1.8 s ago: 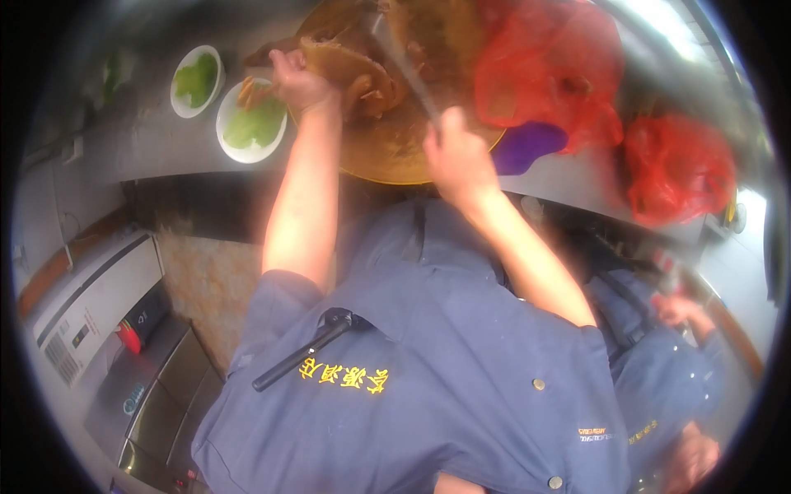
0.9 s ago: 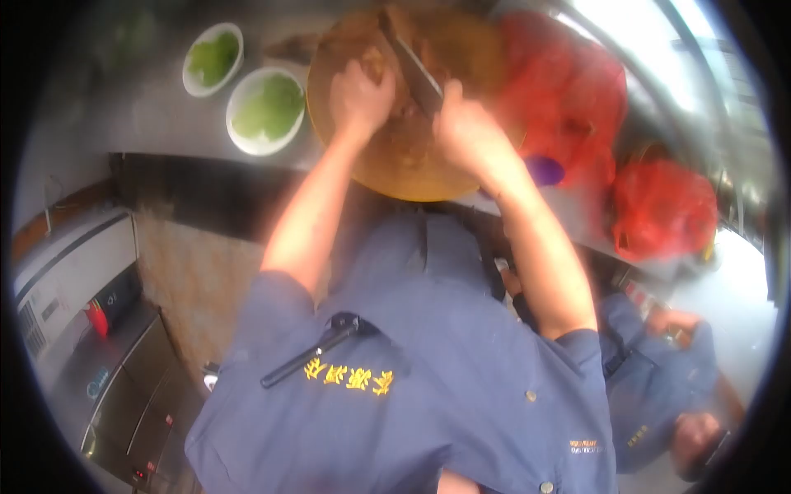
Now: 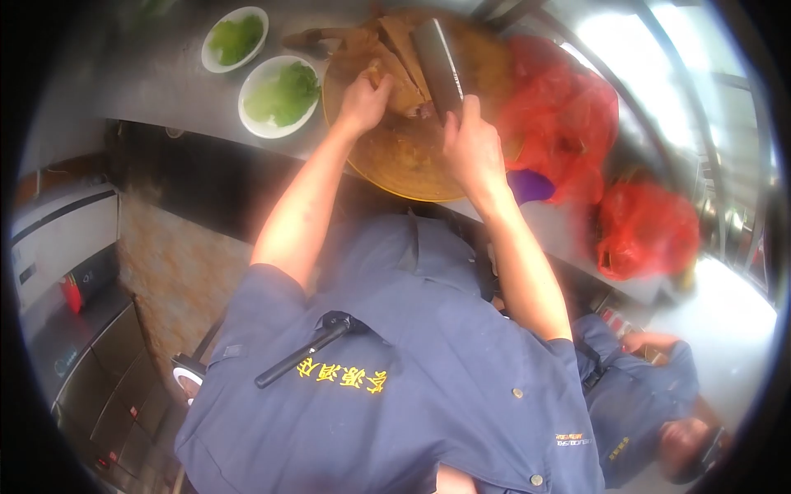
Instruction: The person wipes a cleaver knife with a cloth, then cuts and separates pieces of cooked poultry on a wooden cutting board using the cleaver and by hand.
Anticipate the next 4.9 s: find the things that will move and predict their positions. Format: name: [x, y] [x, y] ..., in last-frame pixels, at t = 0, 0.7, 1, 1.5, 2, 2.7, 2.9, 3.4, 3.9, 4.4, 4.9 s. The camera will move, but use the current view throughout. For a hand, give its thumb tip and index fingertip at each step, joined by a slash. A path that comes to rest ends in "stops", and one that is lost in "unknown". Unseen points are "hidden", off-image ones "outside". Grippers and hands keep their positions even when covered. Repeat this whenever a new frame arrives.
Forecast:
steel cleaver: [438, 64] [439, 73] [419, 52] [418, 57] [424, 70] [412, 56] [428, 68] [425, 60] [414, 58] [414, 58] [420, 62]
cooked poultry half: [386, 72] [395, 69] [394, 68] [392, 65] [389, 68] [379, 58] [383, 62] [383, 53] [376, 55] [379, 65] [390, 66]
left hand: [391, 79]/[379, 83] [403, 72]/[384, 83] [401, 69]/[385, 82] [408, 72]/[390, 80] [395, 80]/[383, 84] [413, 81]/[396, 87] [396, 79]/[382, 85] [408, 70]/[399, 73] [392, 68]/[391, 69] [390, 78]/[382, 78] [398, 77]/[388, 79]
right hand: [448, 116]/[462, 112] [476, 111]/[480, 104] [449, 85]/[459, 79] [451, 102]/[454, 90] [440, 100]/[453, 89] [438, 107]/[447, 94] [445, 97]/[456, 80] [436, 102]/[447, 87] [423, 92]/[436, 72] [426, 78]/[433, 70] [431, 85]/[436, 76]

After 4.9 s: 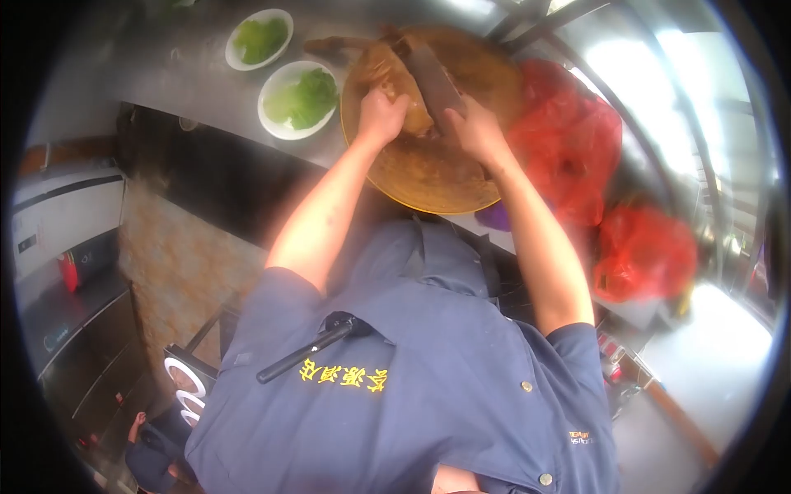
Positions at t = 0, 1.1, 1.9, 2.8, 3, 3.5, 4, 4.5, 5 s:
steel cleaver: [433, 82] [509, 81] [450, 145] [421, 73] [416, 83] [424, 92] [435, 41] [423, 95] [417, 100]
cooked poultry half: [395, 84] [402, 91] [394, 91] [394, 104] [391, 101] [394, 100] [388, 103] [388, 110] [390, 112]
cooked poultry half: hidden [432, 79] [433, 87] [440, 82] [441, 81] [446, 93] [415, 73] [451, 90] [444, 92]
left hand: [404, 98]/[392, 99] [399, 101]/[386, 88] [401, 102]/[394, 104] [392, 112]/[387, 116] [402, 116]/[391, 118] [406, 121]/[388, 113] [402, 126]/[388, 116] [390, 134]/[382, 121] [394, 131]/[387, 113]
right hand: [445, 112]/[452, 100] [496, 139]/[508, 136] [467, 195]/[481, 185] [442, 106]/[458, 100] [444, 126]/[458, 115] [448, 143]/[467, 140] [433, 90]/[459, 71] [443, 138]/[461, 134] [436, 145]/[454, 142]

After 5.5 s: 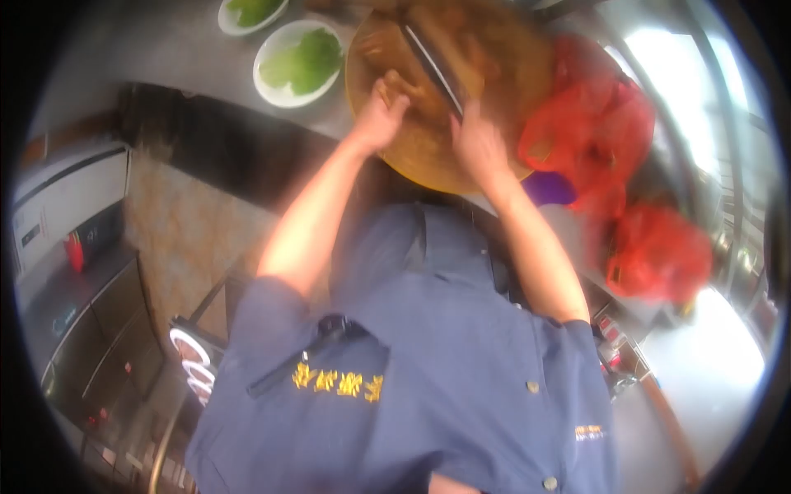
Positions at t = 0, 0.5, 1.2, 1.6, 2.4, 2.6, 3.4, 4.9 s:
steel cleaver: [433, 68] [448, 48] [485, 31] [455, 85] [471, 41] [448, 62] [460, 127] [513, 141]
cooked poultry half: [398, 74] [399, 66] [404, 67] [399, 71] [400, 72] [399, 72] [384, 81] [455, 93]
cooked poultry half: [462, 56] [469, 54] [450, 44] [464, 51] [443, 34] [468, 52] [464, 26] [464, 26]
left hand: [410, 89]/[403, 73] [390, 91]/[381, 80] [397, 91]/[384, 83] [389, 91]/[376, 82] [390, 96]/[376, 95] [387, 94]/[375, 86] [359, 112]/[366, 83] [457, 105]/[456, 93]
right hand: [449, 118]/[469, 114] [460, 99]/[479, 100] [477, 103]/[507, 95] [469, 133]/[490, 134] [464, 109]/[487, 101] [453, 110]/[475, 111] [474, 174]/[490, 175] [510, 187]/[515, 191]

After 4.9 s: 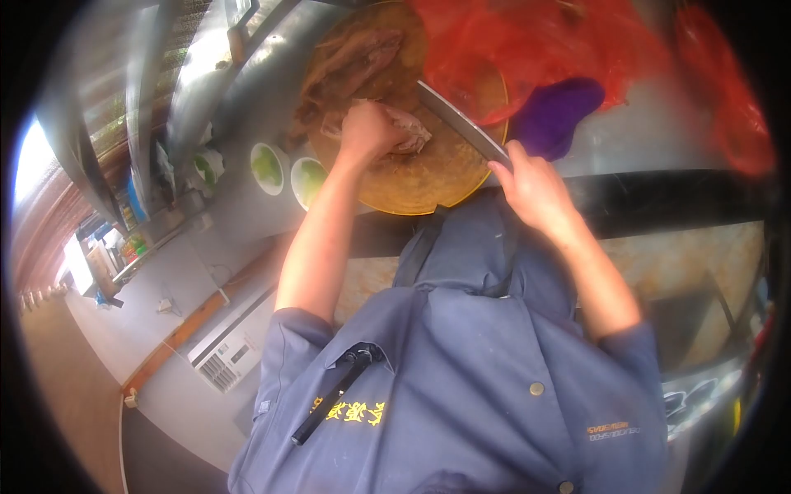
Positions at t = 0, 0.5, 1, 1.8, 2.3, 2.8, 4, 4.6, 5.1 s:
steel cleaver: [460, 121] [437, 148] [417, 158] [446, 161] [449, 158] [449, 159] [505, 159] [601, 208] [622, 235]
cooked poultry half: [393, 128] [377, 130] [359, 131] [377, 134] [387, 136] [389, 141] hidden hidden hidden
thin poultry scrap: hidden hidden hidden hidden hidden [397, 131] [489, 82] [683, 102] hidden
left hand: [403, 135]/[397, 125] [378, 133]/[371, 134] [349, 137]/[347, 135] [404, 130]/[391, 125] [388, 134]/[382, 133] [392, 141]/[388, 134] [475, 66]/[484, 60] [681, 98]/[684, 101] [739, 129]/[726, 100]
right hand: [494, 166]/[513, 159] [483, 193]/[502, 189] [440, 214]/[462, 206] [461, 214]/[482, 209] [481, 206]/[496, 198] [480, 199]/[494, 193] [528, 209]/[538, 204] [594, 264]/[598, 255] [606, 285]/[608, 279]

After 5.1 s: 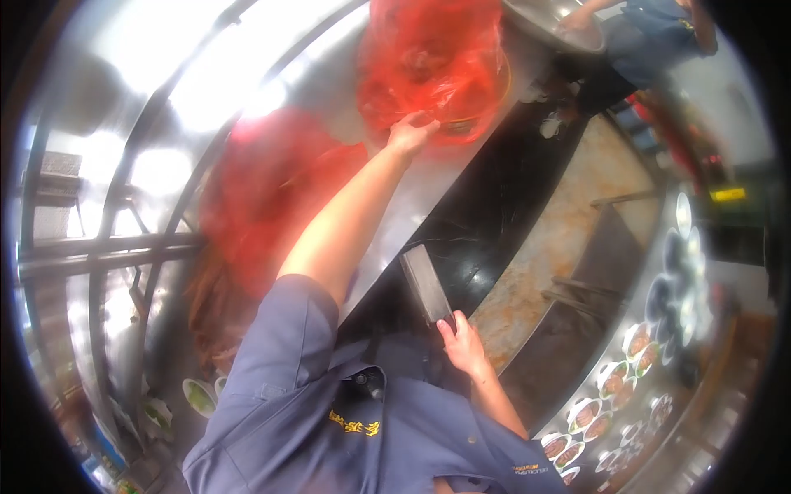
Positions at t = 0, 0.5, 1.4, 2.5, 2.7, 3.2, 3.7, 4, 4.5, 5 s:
steel cleaver: [425, 284] [449, 273] [373, 154] [271, 341] [265, 336] [271, 333] [271, 345] [271, 350] [222, 314] [214, 302]
cooked poultry half: hidden hidden hidden [237, 348] [231, 337] [241, 332] [231, 338] stops
cooked poultry half: [210, 304] [210, 304] [210, 304] [210, 304] [210, 304] [210, 304] [210, 304] [210, 304] [206, 299] [186, 320]
basket lined with red plastic bag: [433, 68] [411, 54] [355, 209] [386, 201] stops
left hand: [435, 124]/[420, 117] [363, 101]/[371, 93] [251, 328]/[240, 309] [243, 355]/[241, 348] [237, 345]/[233, 333] [239, 331]/[242, 319] [226, 326]/[230, 320] [202, 316]/[204, 311] [191, 302]/[190, 302] [169, 330]/[172, 323]
right hand: [440, 322]/[450, 317] [458, 313]/[468, 310] [393, 190]/[411, 182] [296, 368]/[304, 354] [292, 363]/[300, 350] [295, 358]/[307, 349] [295, 373]/[305, 361] [294, 378]/[305, 366] [248, 338]/[260, 327] [237, 324]/[251, 316]

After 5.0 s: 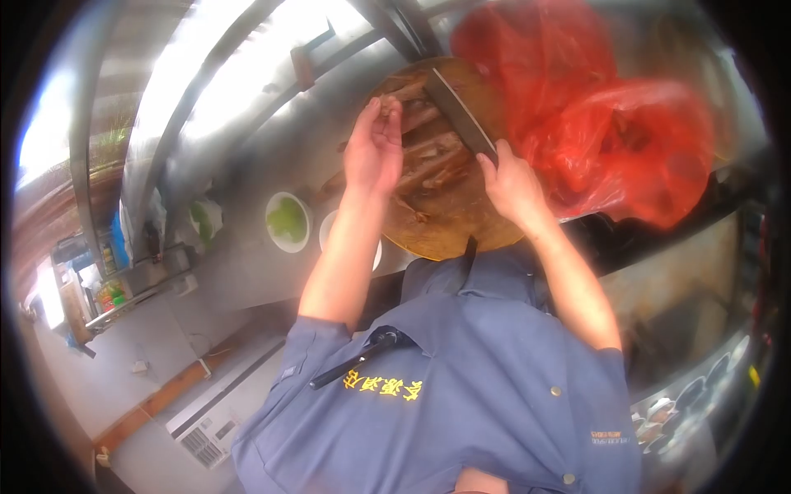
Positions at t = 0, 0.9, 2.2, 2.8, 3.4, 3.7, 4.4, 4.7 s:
steel cleaver: [460, 112] hidden [538, 195] [452, 201] [507, 129] [499, 181] [498, 197] [497, 201]
cooked poultry half: [430, 163] [430, 163] [430, 163] [430, 163] [438, 154] [444, 145] [437, 160] [436, 162]
cooked poultry half: [410, 109] hidden [419, 106] [408, 90] [436, 76] stops
small brown poultry morsel: [387, 106] [676, 244] hidden hidden hidden hidden hidden hidden
left hand: [368, 106]/[378, 101] [664, 258]/[694, 196] [403, 101]/[408, 86] [334, 108]/[329, 88] [454, 175]/[413, 163] [418, 147]/[397, 123] [424, 153]/[415, 140] [423, 153]/[415, 139]
right hand: [481, 156]/[498, 157] [555, 242]/[561, 240] [556, 238]/[563, 230] [490, 236]/[503, 226] [534, 179]/[545, 170] [527, 233]/[535, 221] [528, 243]/[536, 233] [527, 243]/[535, 236]

